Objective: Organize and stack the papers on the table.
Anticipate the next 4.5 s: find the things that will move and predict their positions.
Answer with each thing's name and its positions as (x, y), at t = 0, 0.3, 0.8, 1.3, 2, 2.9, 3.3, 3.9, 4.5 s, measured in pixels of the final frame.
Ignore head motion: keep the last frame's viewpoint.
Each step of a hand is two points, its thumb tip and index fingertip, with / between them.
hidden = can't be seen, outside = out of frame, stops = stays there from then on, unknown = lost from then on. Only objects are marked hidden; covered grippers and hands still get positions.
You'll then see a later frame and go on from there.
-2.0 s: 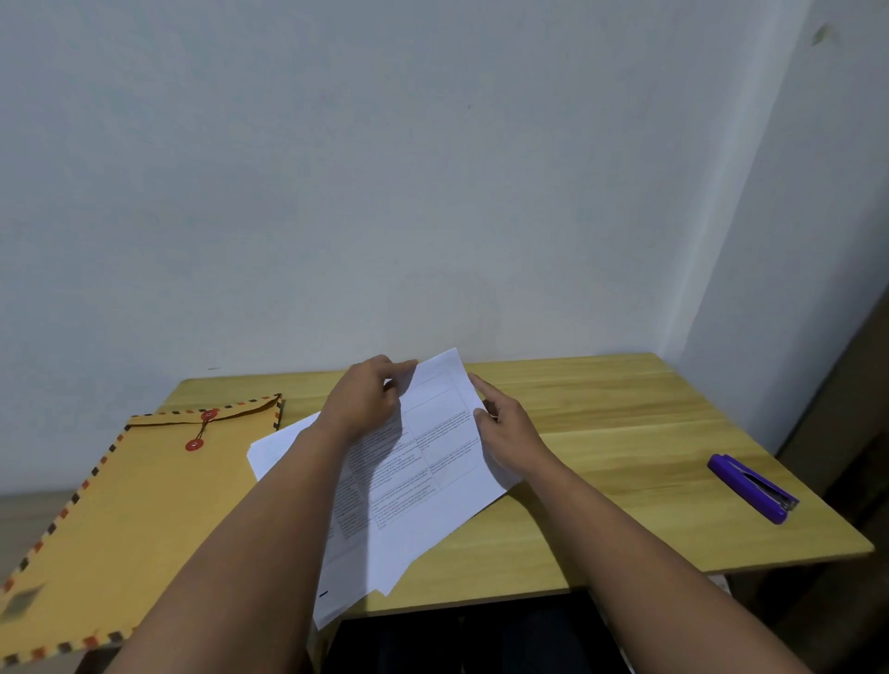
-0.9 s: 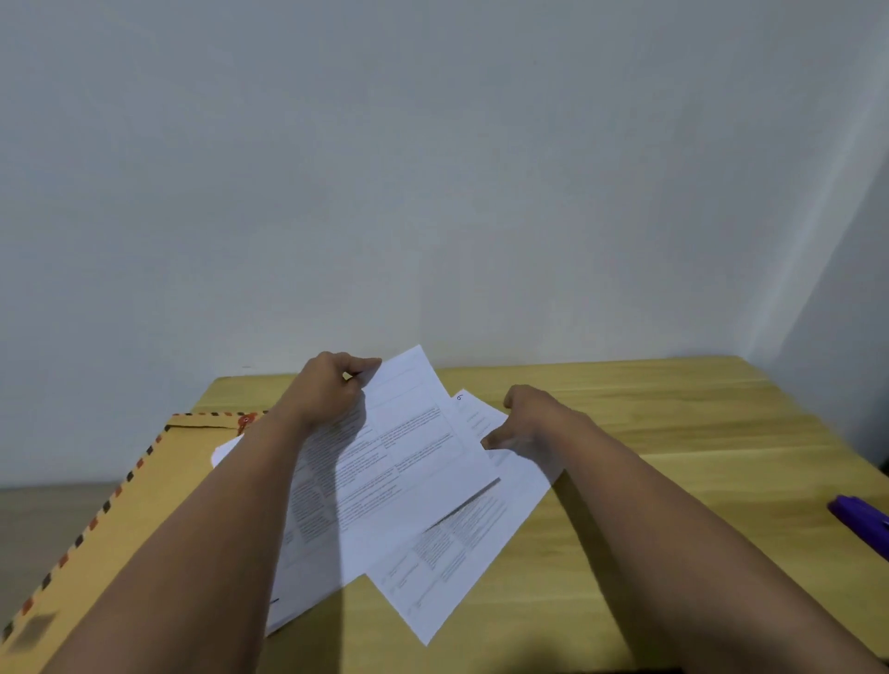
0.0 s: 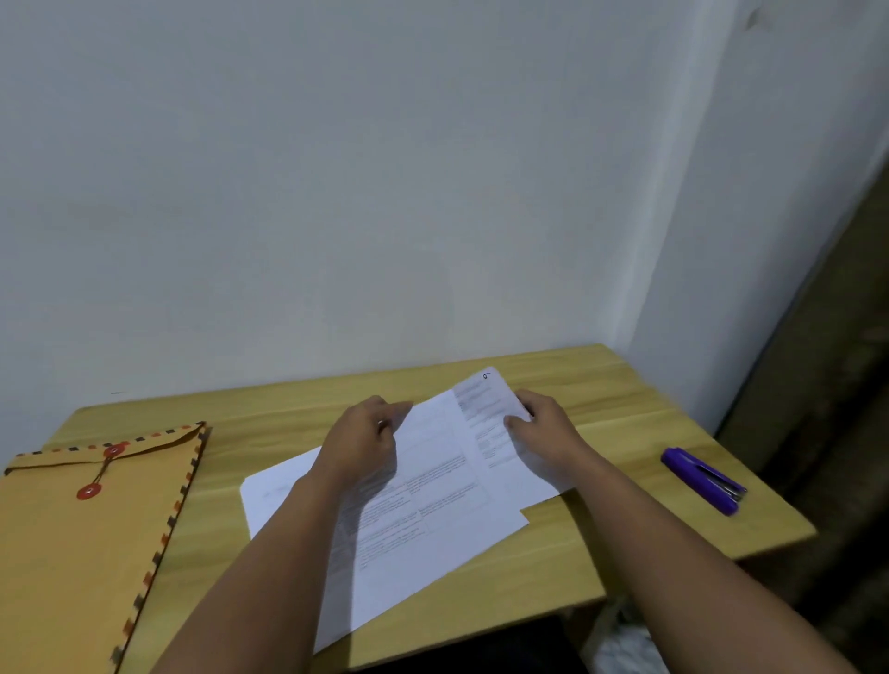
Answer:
stack of white printed papers: (382, 507) (423, 504) (433, 488) (429, 484) (434, 485) (427, 486) (427, 489) (405, 471) (390, 451)
single white printed sheet: (479, 452) (510, 448) hidden hidden hidden hidden hidden hidden hidden
left hand: (380, 433)/(398, 433) (413, 431)/(431, 439) (420, 412)/(458, 403) (421, 406)/(453, 393) (430, 409)/(443, 399) (418, 407)/(436, 413) (426, 403)/(449, 403) (409, 386)/(415, 395) (392, 361)/(396, 372)
right hand: (517, 426)/(504, 423) (524, 423)/(509, 419) (515, 410)/(497, 411) (503, 410)/(489, 411) (503, 414)/(487, 414) (505, 403)/(496, 377) (503, 407)/(495, 379) (502, 422)/(495, 385) (510, 435)/(500, 401)

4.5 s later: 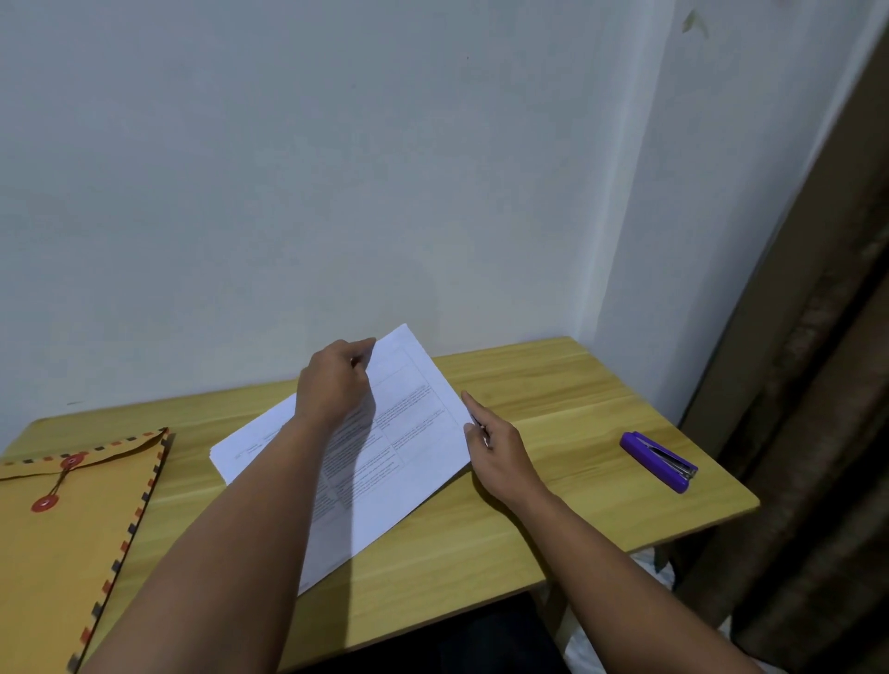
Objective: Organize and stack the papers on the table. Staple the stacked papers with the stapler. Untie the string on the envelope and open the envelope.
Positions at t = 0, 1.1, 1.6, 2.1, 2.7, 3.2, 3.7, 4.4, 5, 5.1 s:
stack of white printed papers: (350, 447) (385, 484) (383, 484) (385, 482) (385, 486) (398, 482) (414, 483) stops
purple stapler: (658, 461) (584, 422) (517, 410) (490, 412) (473, 412) (531, 402) (579, 425) stops
yellow string-tie envelope: (53, 556) (53, 556) (53, 556) (53, 556) (53, 556) (53, 556) (53, 556) (4, 628) (113, 633) (121, 622)
left hand: (353, 359)/(358, 370) (402, 426)/(422, 420) (401, 429)/(418, 424) (407, 418)/(420, 412) (409, 419)/(423, 416) (421, 418)/(437, 412) (242, 419)/(241, 407) (52, 529)/(39, 502) (112, 512)/(102, 487) (121, 501)/(116, 468)
right hand: (472, 427)/(462, 394) (575, 426)/(584, 413) (506, 426)/(508, 400) (472, 432)/(477, 419) (454, 421)/(464, 419) (508, 417)/(525, 416) (390, 384)/(409, 370) (111, 536)/(155, 467) (205, 491)/(210, 485) (187, 489)/(202, 484)

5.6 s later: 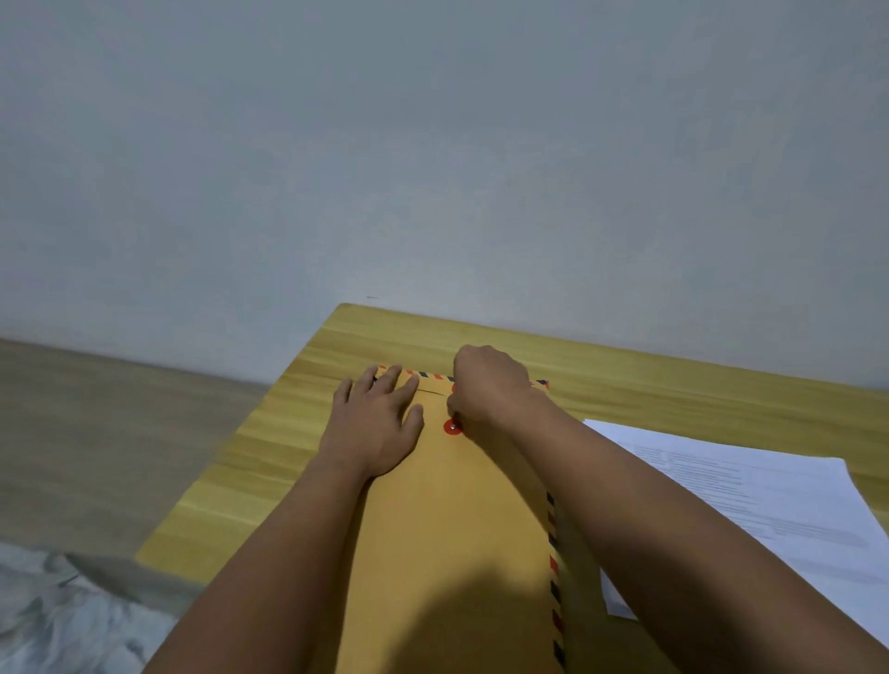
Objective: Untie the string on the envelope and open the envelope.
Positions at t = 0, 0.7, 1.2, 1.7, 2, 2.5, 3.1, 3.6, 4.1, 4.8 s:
right hand: (458, 400)/(466, 385) (467, 362)/(473, 367) (464, 406)/(471, 412) (450, 411)/(453, 418) (452, 423)/(456, 428) (485, 393)/(485, 388) (454, 345)/(454, 354) (502, 361)/(506, 366) (436, 395)/(437, 402) (457, 446)/(460, 452)

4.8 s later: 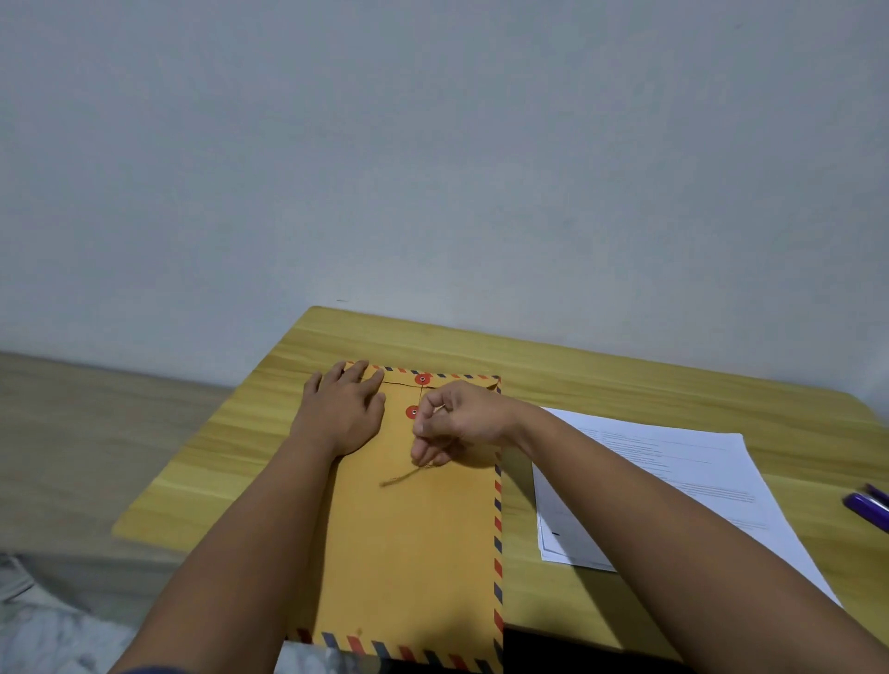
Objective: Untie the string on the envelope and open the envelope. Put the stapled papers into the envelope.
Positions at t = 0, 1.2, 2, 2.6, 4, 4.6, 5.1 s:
yellow string-tie envelope: (403, 497) (399, 499) (369, 454) (387, 417) (376, 393) (375, 405) (383, 401)
left hand: (379, 393)/(380, 369) (377, 393)/(380, 368) (423, 381)/(418, 364) (512, 439)/(482, 391) (466, 423)/(463, 368) (480, 423)/(470, 375) (485, 418)/(477, 369)
right hand: (418, 430)/(420, 435) (466, 373)/(470, 378) (492, 379)/(497, 396) (541, 433)/(520, 408) (505, 414)/(507, 385) (690, 487)/(756, 474) (688, 491)/(752, 493)

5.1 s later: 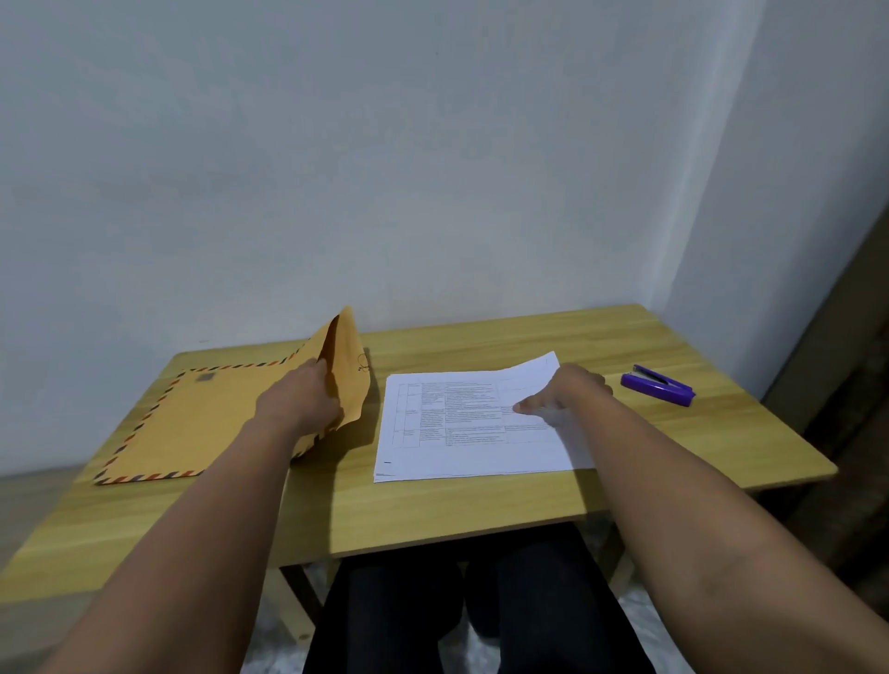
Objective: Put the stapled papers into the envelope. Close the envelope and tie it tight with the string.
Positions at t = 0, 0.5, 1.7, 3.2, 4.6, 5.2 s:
stack of white printed papers: (481, 421) (489, 324) (400, 338) hidden hidden hidden
yellow string-tie envelope: (239, 414) (239, 413) (263, 402) (284, 399) (390, 460) (389, 468)
left hand: (336, 403)/(325, 365) (342, 416)/(328, 363) (359, 408)/(357, 370) (383, 403)/(376, 353) (353, 384)/(336, 360) (336, 396)/(344, 372)
right hand: (511, 410)/(561, 397) (570, 298)/(549, 265) (471, 304)/(454, 272) (386, 382)/(373, 382) (400, 363)/(385, 347) (402, 374)/(395, 375)

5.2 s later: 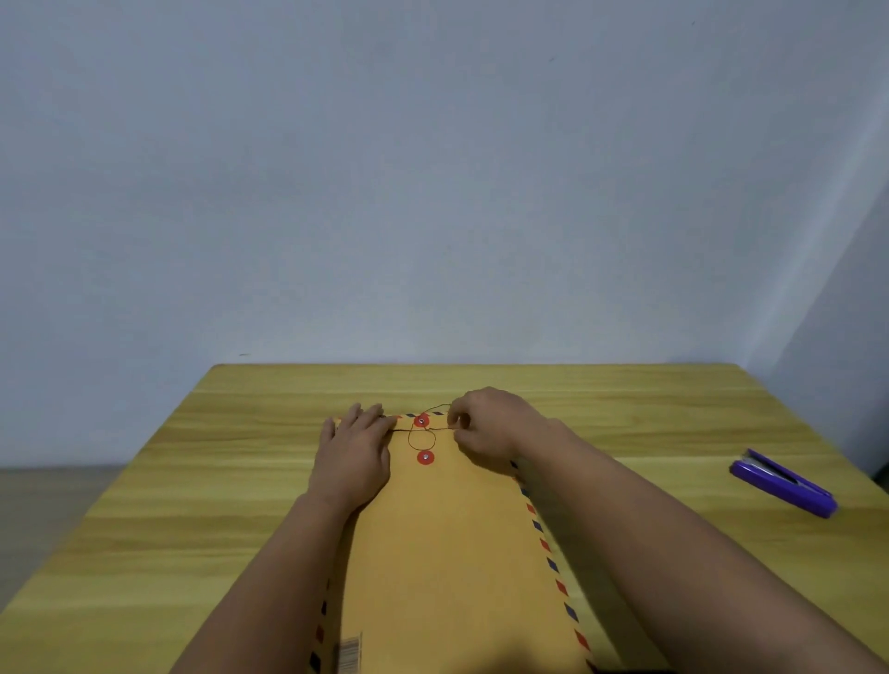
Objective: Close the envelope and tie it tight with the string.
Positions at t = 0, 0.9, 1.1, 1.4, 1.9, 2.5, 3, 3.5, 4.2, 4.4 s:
right hand: (462, 428)/(453, 426) (429, 412)/(436, 413) (425, 414)/(432, 419) (426, 412)/(426, 418) (466, 444)/(466, 450) (440, 424)/(455, 441) (462, 440)/(454, 435) (457, 465)/(449, 462) (444, 472)/(442, 469) (447, 471)/(445, 468)

